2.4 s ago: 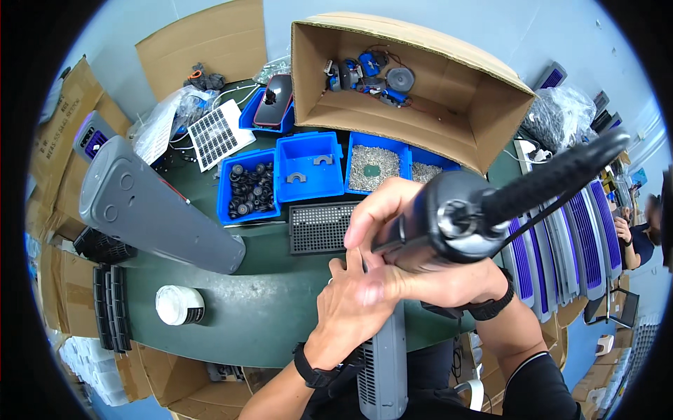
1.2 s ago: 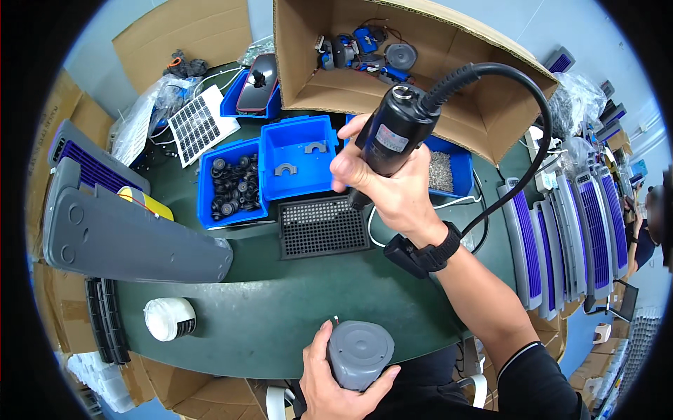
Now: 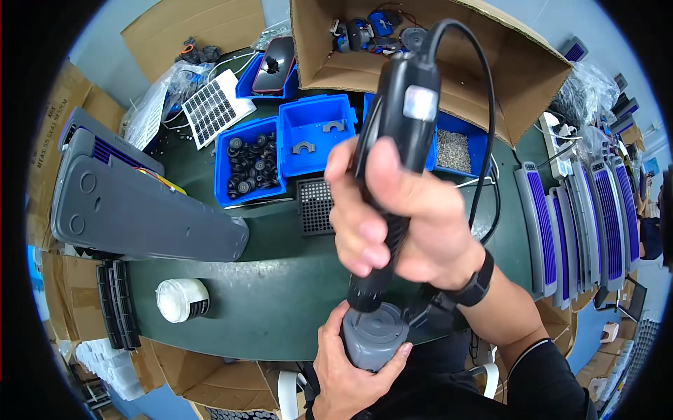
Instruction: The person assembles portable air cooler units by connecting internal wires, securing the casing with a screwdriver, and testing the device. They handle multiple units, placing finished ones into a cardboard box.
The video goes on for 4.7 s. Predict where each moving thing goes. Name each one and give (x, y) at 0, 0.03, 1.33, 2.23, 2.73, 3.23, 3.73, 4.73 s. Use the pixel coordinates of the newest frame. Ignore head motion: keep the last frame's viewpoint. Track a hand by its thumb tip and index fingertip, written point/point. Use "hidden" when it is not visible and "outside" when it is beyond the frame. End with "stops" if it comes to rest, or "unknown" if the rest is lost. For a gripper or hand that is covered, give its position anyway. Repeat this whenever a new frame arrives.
black electric screwdriver: (391, 173) (397, 165) (419, 94) (445, 194) (438, 197) (516, 201) (497, 204) (514, 207)
grey cooler housing with fan rotor: (373, 336) (373, 336) (373, 335) (371, 335) (368, 336) (404, 361) (381, 386) (387, 278)
left hand: (403, 346)/(345, 306) (404, 346)/(345, 305) (404, 349)/(346, 304) (403, 344)/(342, 302) (399, 345)/(342, 304) (415, 376)/(388, 319) outside/(266, 322) (321, 313)/(293, 262)
right hand: (381, 136)/(327, 171) (392, 117)/(335, 148) (359, 91)/(367, 95) (438, 162)/(404, 195) (452, 188)/(401, 215) (551, 160)/(509, 166) (502, 190)/(518, 176) (608, 273)/(609, 279)

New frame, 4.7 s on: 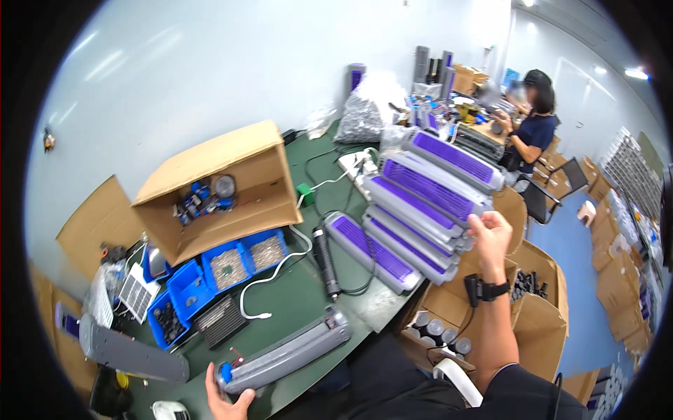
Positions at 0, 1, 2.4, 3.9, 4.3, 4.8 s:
grey cooler housing with fan rotor: (286, 354) (260, 360) stops
grey front panel with purple grille: (421, 206) (311, 281) (348, 307) (302, 326) (305, 350) (303, 352)
left hand: (247, 391)/(215, 366) (312, 362)/(289, 354) (266, 393)/(255, 374) (247, 409)/(251, 405) (258, 404)/(264, 404) (268, 399)/(272, 404)
right hand: (471, 216)/(477, 218) (332, 408)/(315, 340) (300, 396)/(292, 318) (277, 402)/(263, 322) (284, 419)/(249, 347) outside/(251, 350)

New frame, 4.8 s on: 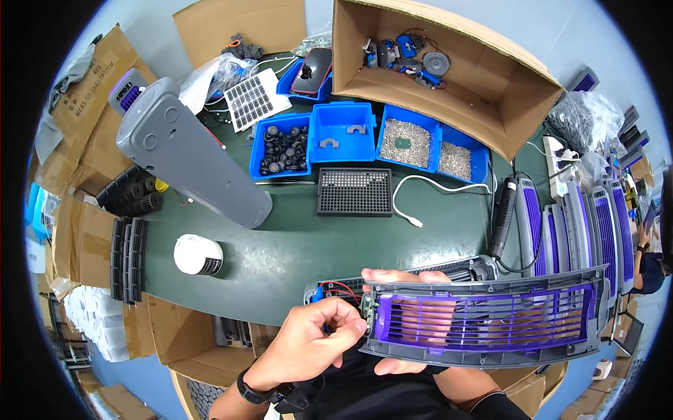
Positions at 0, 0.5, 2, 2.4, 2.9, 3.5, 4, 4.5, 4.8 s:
grey front panel with purple grille: (486, 320) (489, 327) (509, 308) (505, 313) (506, 319) (453, 354) (424, 357) stops
left hand: (360, 324)/(356, 330) (364, 325)/(356, 328) (342, 308)/(350, 296) (352, 315)/(360, 306) (363, 318)/(372, 302) (364, 291)/(363, 290) (364, 302)/(361, 295) (358, 301)/(358, 296) (361, 304)/(356, 299)
right hand: (377, 375)/(421, 274) (376, 383)/(411, 279) (387, 373)/(441, 270) (378, 369)/(436, 271) (382, 373)/(438, 278) (352, 345)/(424, 289) (350, 342)/(409, 299) (348, 345)/(407, 302) (347, 349)/(400, 306)

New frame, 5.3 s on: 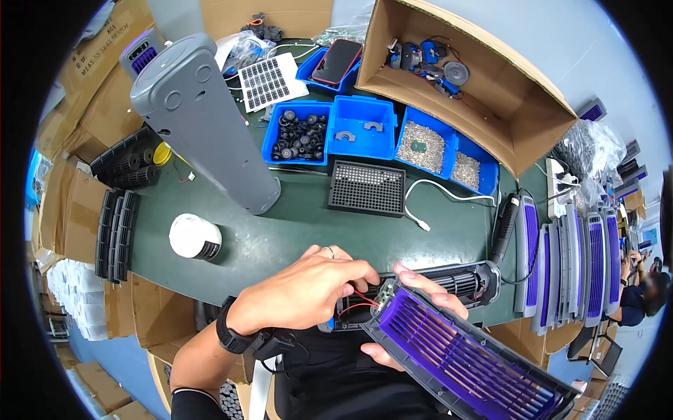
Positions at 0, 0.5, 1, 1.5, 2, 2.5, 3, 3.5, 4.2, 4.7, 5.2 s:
grey front panel with purple grille: (465, 355) (474, 355) (478, 351) (490, 334) (487, 322) (483, 303) (481, 303) (484, 309) (492, 315) (486, 306) (484, 330)
left hand: (354, 293)/(372, 285) (361, 289)/(372, 279) (343, 309)/(371, 296) (339, 293)/(347, 286) (358, 297)/(361, 288) (349, 293)/(350, 287) (347, 306)/(346, 300) (355, 305)/(358, 305) (355, 304)/(361, 300) (365, 301)/(354, 282) (367, 307)/(352, 279)
right hand: (357, 351)/(437, 294) (363, 358)/(438, 297) (364, 347)/(443, 281) (370, 332)/(427, 266) (384, 356)/(434, 272) (395, 358)/(430, 268) (394, 361)/(427, 267) (384, 368)/(413, 277) (387, 384)/(411, 288) (397, 373)/(426, 273) (380, 385)/(420, 288)

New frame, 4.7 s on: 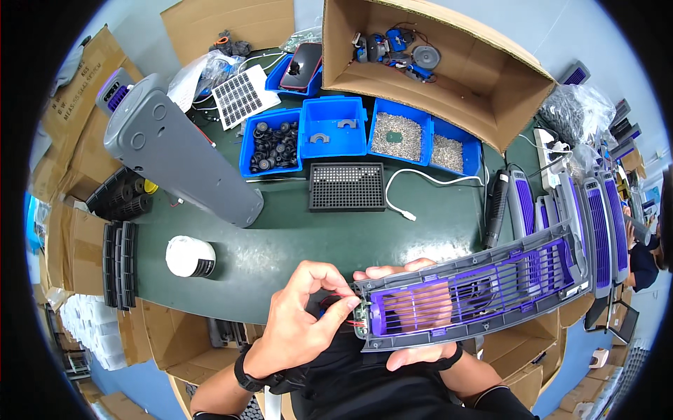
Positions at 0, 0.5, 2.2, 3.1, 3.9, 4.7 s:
grey front panel with purple grille: (475, 294) (475, 319) (399, 288) (401, 278) stops
white charging cable: (417, 172) (417, 172) (434, 173) (492, 214) (481, 220) (505, 215)
left hand: (353, 300)/(339, 282) (356, 305)/(337, 279) (381, 302)/(390, 279) (401, 294)/(406, 257) stops
right hand: (390, 369)/(408, 266) (374, 382)/(400, 282) (433, 211)/(426, 201) (477, 272)/(482, 268) (483, 273)/(484, 269) (483, 251)/(486, 243)

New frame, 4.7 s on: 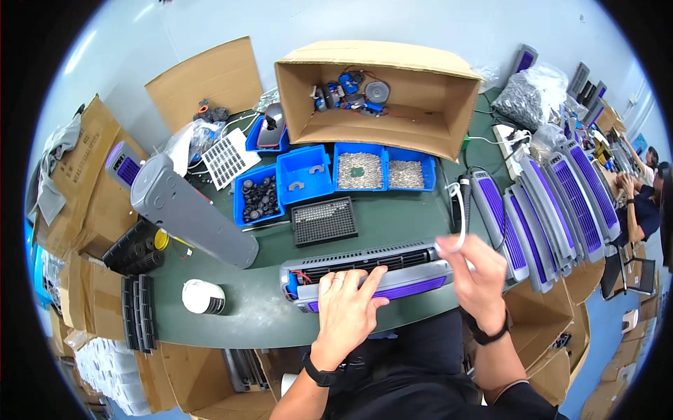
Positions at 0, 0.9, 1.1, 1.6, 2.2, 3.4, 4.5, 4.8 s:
grey cooler housing with fan rotor: (366, 267) (366, 267) (366, 267) (366, 267) (366, 267) (366, 267) (437, 282) (452, 247)
grey front panel with purple grille: (379, 287) (377, 296) (377, 302) (376, 302) (378, 304) (381, 304) (549, 261) (594, 182)
white charging cable: (462, 213) (384, 173) stops
left hand: (386, 299)/(383, 269) (383, 310)/(382, 283) (382, 316)/(381, 289) (383, 317)/(383, 290) (386, 317)/(386, 292) (386, 314)/(388, 289) (414, 327)/(466, 271) (470, 290)/(488, 210)
right hand: (444, 249)/(443, 241) (440, 283)/(450, 277) (440, 291)/(450, 284) (439, 291)/(441, 281) (442, 293)/(440, 285) (447, 289)/(444, 282) (548, 292)/(532, 260) (607, 181)/(589, 169)

